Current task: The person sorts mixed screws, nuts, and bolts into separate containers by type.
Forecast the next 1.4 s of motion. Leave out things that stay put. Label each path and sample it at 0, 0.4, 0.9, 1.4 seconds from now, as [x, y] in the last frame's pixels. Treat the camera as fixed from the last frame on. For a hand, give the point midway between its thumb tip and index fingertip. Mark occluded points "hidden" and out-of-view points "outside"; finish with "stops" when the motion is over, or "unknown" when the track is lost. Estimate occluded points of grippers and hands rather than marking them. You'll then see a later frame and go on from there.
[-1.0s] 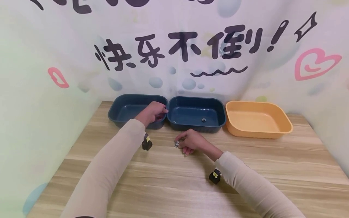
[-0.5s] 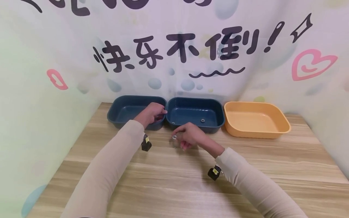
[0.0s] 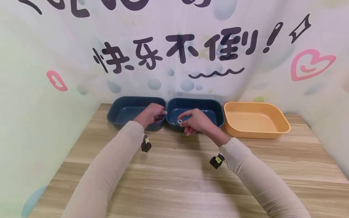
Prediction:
silver metal nut: [179, 121] [187, 116] [189, 117] [191, 118]
right hand: [178, 123] [185, 117] [189, 115] [189, 113]

